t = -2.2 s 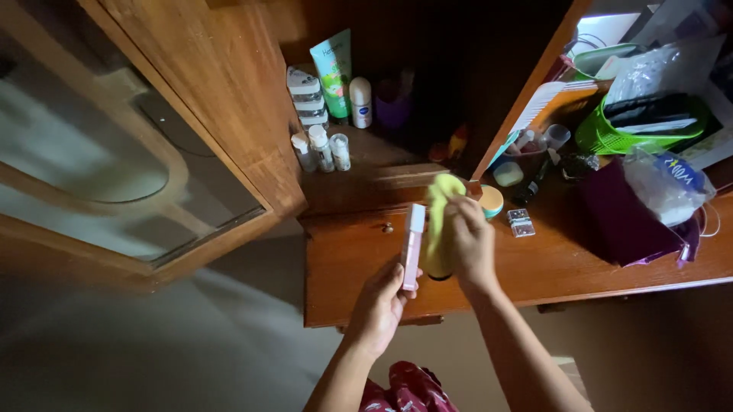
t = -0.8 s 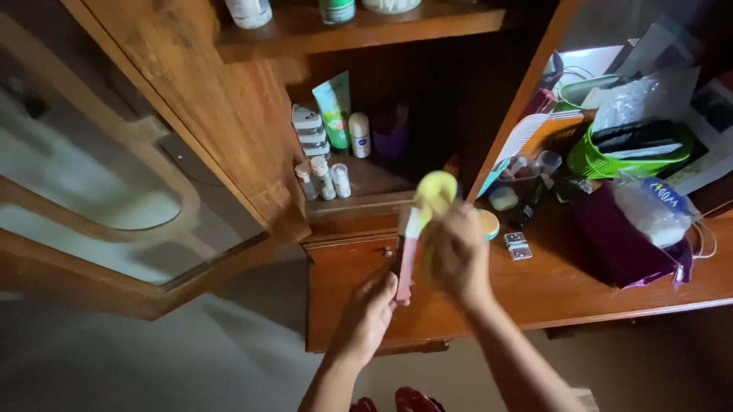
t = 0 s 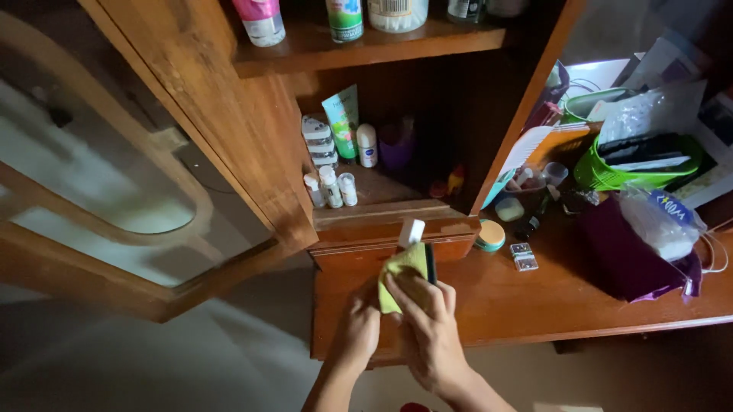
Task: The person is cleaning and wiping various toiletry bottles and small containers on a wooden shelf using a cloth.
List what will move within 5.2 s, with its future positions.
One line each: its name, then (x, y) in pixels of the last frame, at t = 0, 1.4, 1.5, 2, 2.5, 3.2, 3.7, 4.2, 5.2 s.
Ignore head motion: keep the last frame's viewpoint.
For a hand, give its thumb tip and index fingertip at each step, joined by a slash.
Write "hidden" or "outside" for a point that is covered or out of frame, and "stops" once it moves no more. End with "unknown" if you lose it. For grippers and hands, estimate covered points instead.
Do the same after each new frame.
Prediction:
yellow cloth with black trim: (405, 275) (405, 250) (402, 266) (409, 275) (419, 242) (426, 214) (447, 263) (401, 275) (413, 239)
red lipstick tube with white cap: (409, 243) (393, 234) (392, 233) (409, 240) (418, 270) (413, 276) (421, 272) (390, 236) (398, 262)
left hand: (379, 291)/(393, 275) (394, 288)/(402, 265) (378, 278)/(389, 261) (388, 281)/(398, 260) (411, 290)/(419, 280) (401, 288)/(414, 276) (400, 287)/(418, 278) (379, 275)/(393, 267) (399, 292)/(392, 270)
right hand: (401, 307)/(393, 271) (406, 263)/(410, 226) (400, 301)/(398, 261) (411, 300)/(402, 269) (417, 236)/(415, 227) (421, 262)/(411, 243) (431, 249)/(430, 218) (405, 307)/(400, 275) (414, 244)/(413, 211)

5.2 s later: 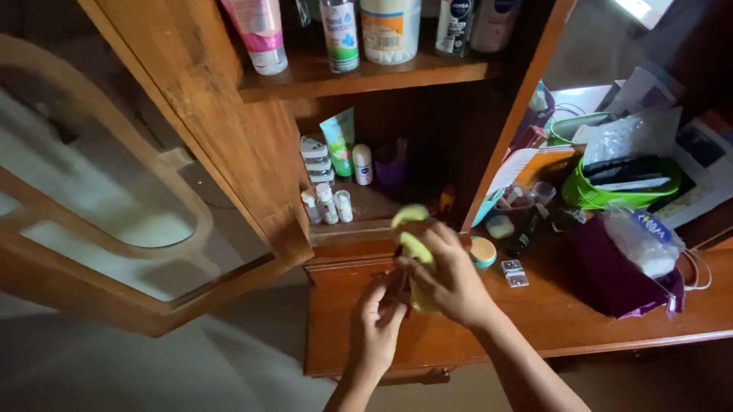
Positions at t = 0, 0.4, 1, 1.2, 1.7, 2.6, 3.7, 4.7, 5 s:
yellow cloth with black trim: (416, 252) (435, 281) (453, 307) (433, 246) (430, 225) (409, 225) (383, 240) (388, 254) (403, 309)
red lipstick tube with white cap: (401, 275) (419, 285) (413, 282) (407, 276) (409, 272) (366, 203) (382, 210) (371, 238) (384, 241)
left hand: (401, 304)/(394, 282) (414, 310)/(404, 288) (407, 305)/(408, 287) (403, 295)/(405, 272) (398, 284)/(411, 273) (373, 221)/(365, 204) (346, 239)/(361, 229) (364, 257)/(362, 230) (374, 252)/(388, 234)
right hand: (417, 256)/(416, 224) (451, 234)/(428, 246) (450, 250)/(436, 248) (438, 258)/(435, 226) (421, 262)/(414, 237) (417, 250)/(405, 215) (400, 279)/(390, 265) (378, 282)/(385, 239) (404, 278)/(392, 265)

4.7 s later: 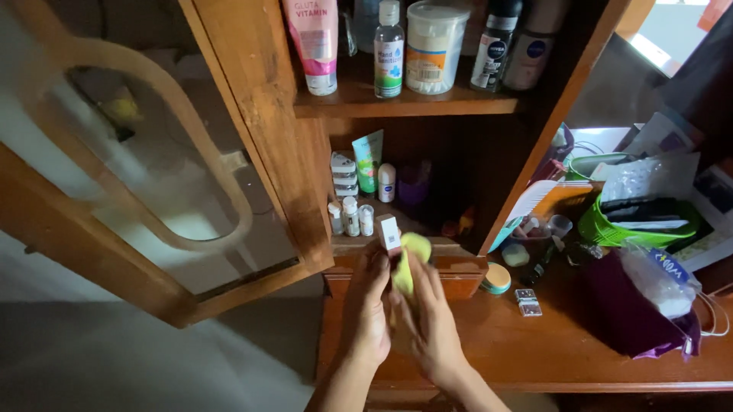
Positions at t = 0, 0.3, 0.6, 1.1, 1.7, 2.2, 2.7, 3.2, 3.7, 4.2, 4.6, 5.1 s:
yellow cloth with black trim: (408, 263) (417, 318) (420, 333) (415, 237) (408, 255) (427, 282) (434, 285) (433, 287) (429, 290) (433, 291) (494, 326) (553, 392)
red lipstick tube with white cap: (393, 247) (405, 251) (410, 257) (391, 217) (366, 164) (359, 63) (358, 58) (360, 54) (367, 59) stops
left hand: (385, 265)/(383, 241) (397, 259)/(409, 244) (404, 262)/(410, 251) (411, 268)/(414, 242) (367, 169)/(361, 153) (358, 66)/(345, 43) (361, 73)/(340, 34) (365, 94)/(350, 62) (395, 96)/(351, 39) (397, 107)/(344, 53) (508, 269)/(509, 238) (544, 278)/(537, 255)
right hand: (397, 289)/(406, 249) (420, 288)/(409, 276) (433, 276)/(410, 295) (427, 233)/(421, 210) (409, 253)/(405, 252) (427, 269)/(423, 262) (436, 276)/(433, 266) (436, 275)/(434, 265) (432, 275)/(429, 268) (436, 275)/(431, 272) (513, 302)/(502, 294) (577, 375)/(564, 369)

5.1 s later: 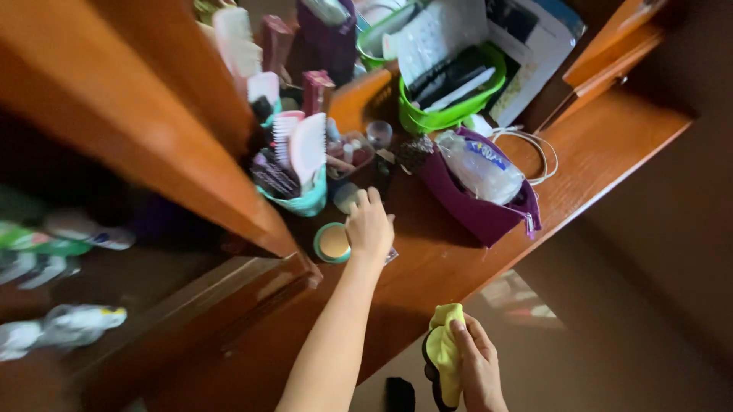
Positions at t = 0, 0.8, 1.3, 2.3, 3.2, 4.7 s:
yellow cloth with black trim: (443, 353) (358, 333) (177, 388) (209, 372) outside outside
black tube with cartoon sticker: (383, 177) (331, 292) (229, 336) (242, 398) (204, 319) (141, 399)
left hand: (393, 218)/(375, 195) (303, 352)/(314, 305) outside/(247, 378) outside (213, 401)/(241, 368) outside/(157, 410)
right hand: (457, 322)/(446, 314) (369, 333)/(365, 295) outside (162, 361)/(183, 349) outside outside

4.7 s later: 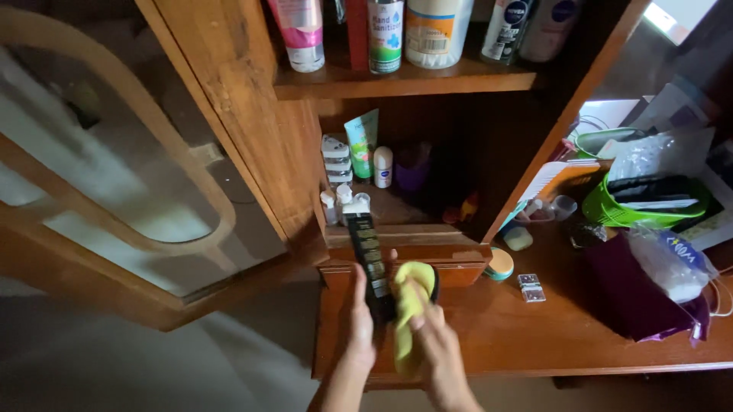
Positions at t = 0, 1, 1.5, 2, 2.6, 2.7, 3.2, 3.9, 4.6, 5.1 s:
yellow cloth with black trim: (410, 309) (405, 340) (429, 357) (393, 263) (417, 271) (424, 272) (451, 260) (406, 240) (439, 282) (453, 302)
black tube with cartoon sticker: (369, 259) (389, 254) (398, 268) (403, 221) (407, 305) (411, 304) (409, 289) (405, 336) (416, 307) (393, 254)
left hand: (360, 270)/(395, 261) (379, 281)/(391, 259) (405, 279)/(403, 267) (382, 291)/(393, 281) (392, 292)/(409, 279) (397, 295)/(412, 275) (389, 295)/(412, 288) (400, 305)/(404, 286) (431, 326)/(428, 298) (390, 275)/(374, 257)
right hand: (413, 314)/(406, 285) (400, 296)/(399, 267) (423, 293)/(408, 299) (395, 301)/(385, 261) (407, 249)/(422, 233) (414, 239)/(425, 249) (474, 226)/(460, 229) (390, 270)/(390, 231) (459, 219)/(438, 235) (419, 252)/(410, 238)

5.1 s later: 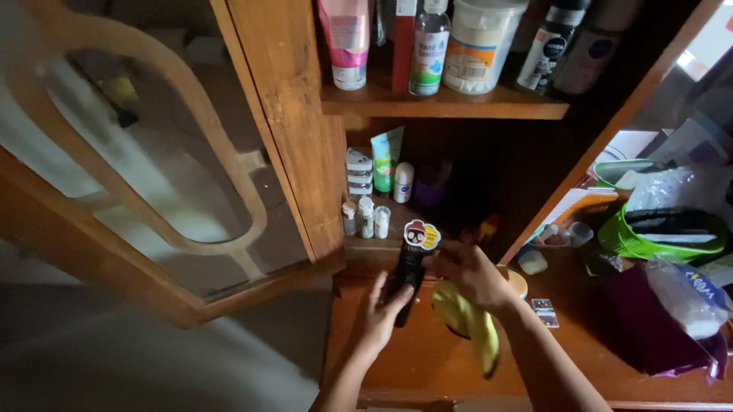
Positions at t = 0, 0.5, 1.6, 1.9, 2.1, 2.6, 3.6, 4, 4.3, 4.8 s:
yellow cloth with black trim: (470, 323) (436, 216) (416, 218) (434, 267) (504, 325) (551, 352) (462, 335) (400, 292) (412, 329) (421, 319)
black tube with cartoon sticker: (410, 270) (395, 168) (359, 181) (350, 177) stops
small clear rectangular case: (544, 312) (544, 312) (544, 312) (544, 312) (544, 312) (544, 312) (449, 303) (428, 303) (412, 303) (388, 304)
left hand: (405, 291)/(388, 272) (376, 273)/(374, 262) (364, 294)/(369, 291) (407, 310)/(410, 303) (467, 326)/(465, 314) (542, 325)/(546, 283) (455, 315)/(449, 300) (391, 322)/(399, 318) (405, 334)/(406, 328) (390, 310)/(390, 306)
right hand: (438, 270)/(430, 255) (403, 169)/(410, 161) (375, 182)/(376, 170) (432, 253)/(439, 243) (510, 302)/(513, 298) (538, 355)/(553, 334) (462, 308)/(458, 295) (423, 312)/(426, 287) (398, 308)/(392, 302) (444, 296)/(423, 304)

